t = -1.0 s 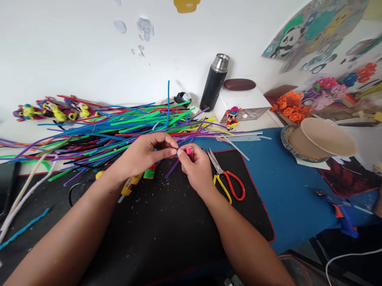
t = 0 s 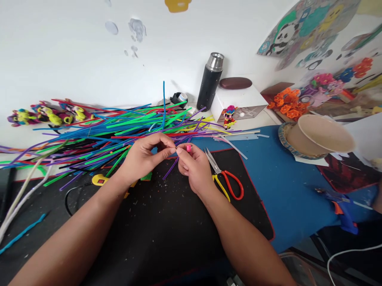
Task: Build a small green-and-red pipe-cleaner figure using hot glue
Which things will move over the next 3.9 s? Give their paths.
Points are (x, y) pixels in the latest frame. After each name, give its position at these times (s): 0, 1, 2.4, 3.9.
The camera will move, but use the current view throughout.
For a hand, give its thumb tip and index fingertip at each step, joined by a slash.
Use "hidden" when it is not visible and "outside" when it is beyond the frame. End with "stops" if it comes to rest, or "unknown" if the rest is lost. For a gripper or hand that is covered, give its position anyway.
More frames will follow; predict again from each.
pink lighter: (189, 148) (187, 149) (184, 151) (177, 155)
tiny dark pipe-cleaner piece: (176, 149) (174, 150) (172, 153) (167, 151)
left hand: (180, 150)/(174, 150) (174, 151)/(172, 150) (169, 153)/(170, 155) (165, 150)/(164, 153)
right hand: (176, 148)/(179, 152) (173, 149)/(177, 154) (171, 152)/(176, 157) (166, 154)/(172, 165)

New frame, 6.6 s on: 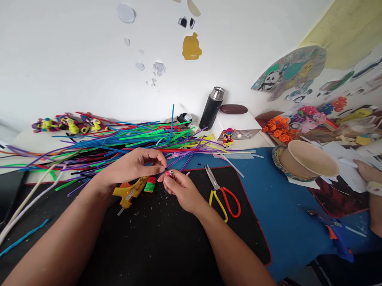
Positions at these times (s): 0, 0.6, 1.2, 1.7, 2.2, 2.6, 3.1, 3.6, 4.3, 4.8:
pink lighter: (169, 174) (164, 176) (171, 177) (175, 178) stops
left hand: (168, 171)/(163, 172) (167, 169)/(162, 171) (169, 171)/(164, 172) (170, 174)/(165, 174) (170, 178)/(167, 177) (171, 178)/(168, 177) (171, 178)/(169, 177) (171, 175)/(167, 175) (174, 168)/(169, 169) (175, 169)/(170, 170)
right hand: (162, 176)/(159, 183) (157, 180)/(159, 183) (166, 172)/(172, 183) (165, 176)/(174, 187) stops

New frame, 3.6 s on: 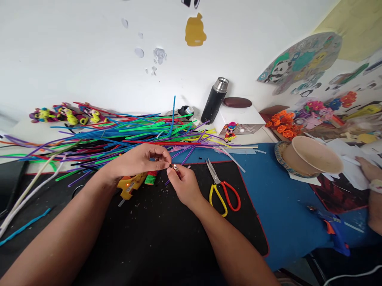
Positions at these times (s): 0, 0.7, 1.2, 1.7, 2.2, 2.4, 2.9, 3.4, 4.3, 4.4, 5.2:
pink lighter: (176, 170) (179, 169) (177, 170) (177, 168) (176, 169) (176, 169) (182, 164) (188, 159) stops
tiny dark pipe-cleaner piece: (171, 165) (172, 160) (173, 162) (174, 163) (174, 163) (174, 164) (171, 157) (174, 158) (174, 156) (174, 156) (175, 159)
left hand: (172, 168)/(168, 168) (175, 161)/(170, 162) (176, 162)/(171, 163) (177, 162)/(172, 164) (177, 163)/(173, 165) (177, 163)/(173, 165) (175, 159)/(168, 160) (176, 160)/(171, 162) (177, 158)/(172, 159) (177, 159)/(172, 159) (177, 162)/(173, 163)
right hand: (166, 169)/(174, 180) (169, 166)/(177, 179) (168, 169)/(176, 180) (168, 169)/(175, 180) (167, 169)/(174, 180) (166, 170)/(174, 180) (172, 161)/(178, 171) (176, 158)/(179, 162) stops

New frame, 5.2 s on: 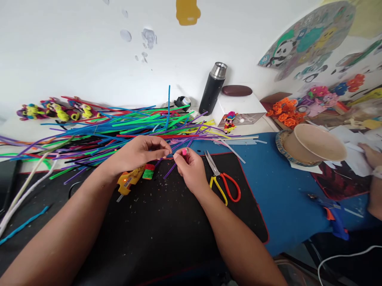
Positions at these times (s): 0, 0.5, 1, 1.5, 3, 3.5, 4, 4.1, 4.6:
pink lighter: (184, 152) (187, 151) (201, 169) (196, 172) stops
tiny dark pipe-cleaner piece: (171, 153) (172, 151) (171, 149) (175, 152) (178, 155) (179, 156) stops
left hand: (174, 155)/(170, 156) (174, 153)/(171, 154) (170, 150)/(170, 152) (172, 152)/(173, 154) (174, 155)/(176, 157) (175, 156)/(176, 158) (175, 157)/(177, 158) (175, 157)/(177, 158) (175, 158)/(178, 161)
right hand: (173, 153)/(177, 157) (174, 152)/(180, 157) (191, 171)/(195, 175) (190, 175)/(194, 180) (194, 175)/(198, 180) (190, 176)/(193, 176) stops

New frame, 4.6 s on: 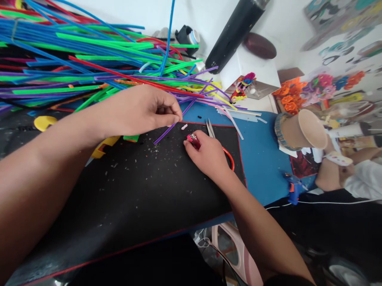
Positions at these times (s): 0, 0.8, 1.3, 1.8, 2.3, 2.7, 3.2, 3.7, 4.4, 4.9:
pink lighter: (193, 140) (202, 136) (194, 136) (205, 128) (206, 111) (204, 114) (202, 114) (207, 116) (203, 117) (202, 117)
tiny dark pipe-cleaner piece: (181, 120) (182, 124) (183, 125) (188, 126) (186, 111) (185, 112) (184, 112) (185, 114) stops
left hand: (175, 119)/(176, 124) (177, 124)/(178, 127) (180, 126)/(179, 130) (184, 124)/(185, 129) (187, 111)/(181, 117) (186, 112)/(181, 116) (180, 111)/(182, 116) (184, 112)/(179, 115) (186, 117)/(182, 122) (187, 118)/(178, 122)
right hand: (186, 142)/(190, 146) (194, 138)/(194, 139) (190, 138)/(189, 137) (189, 127)/(191, 132) (186, 105)/(189, 116) (184, 110)/(187, 118) (185, 111)/(186, 118) (190, 113)/(188, 120) (187, 114)/(189, 122) (186, 115)/(188, 123)

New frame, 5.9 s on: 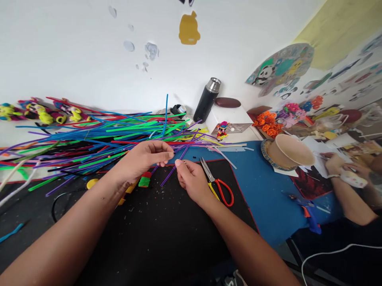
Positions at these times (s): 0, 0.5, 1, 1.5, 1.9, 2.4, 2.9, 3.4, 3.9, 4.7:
pink lighter: (184, 164) (181, 166) (178, 163) (180, 164) (179, 163) (184, 165) (194, 161) stops
tiny dark pipe-cleaner piece: (174, 155) (174, 156) (175, 157) (175, 158) (175, 158) (173, 155) (177, 161) (179, 162) (179, 161) (181, 164)
left hand: (177, 157)/(172, 157) (178, 159)/(172, 159) (177, 160)/(172, 160) (180, 161)/(173, 161) (179, 160)/(173, 162) (178, 158)/(171, 158) (180, 162)/(175, 163) (181, 164)/(176, 166) (181, 164)/(176, 165) (185, 166)/(178, 166)
right hand: (175, 159)/(183, 177) (171, 164)/(180, 174) (169, 165)/(177, 175) (171, 164)/(178, 174) (170, 164)/(177, 174) (174, 163)/(184, 173) (182, 159)/(185, 164) (180, 160)/(183, 165) (180, 160)/(185, 166) (180, 162)/(185, 168)

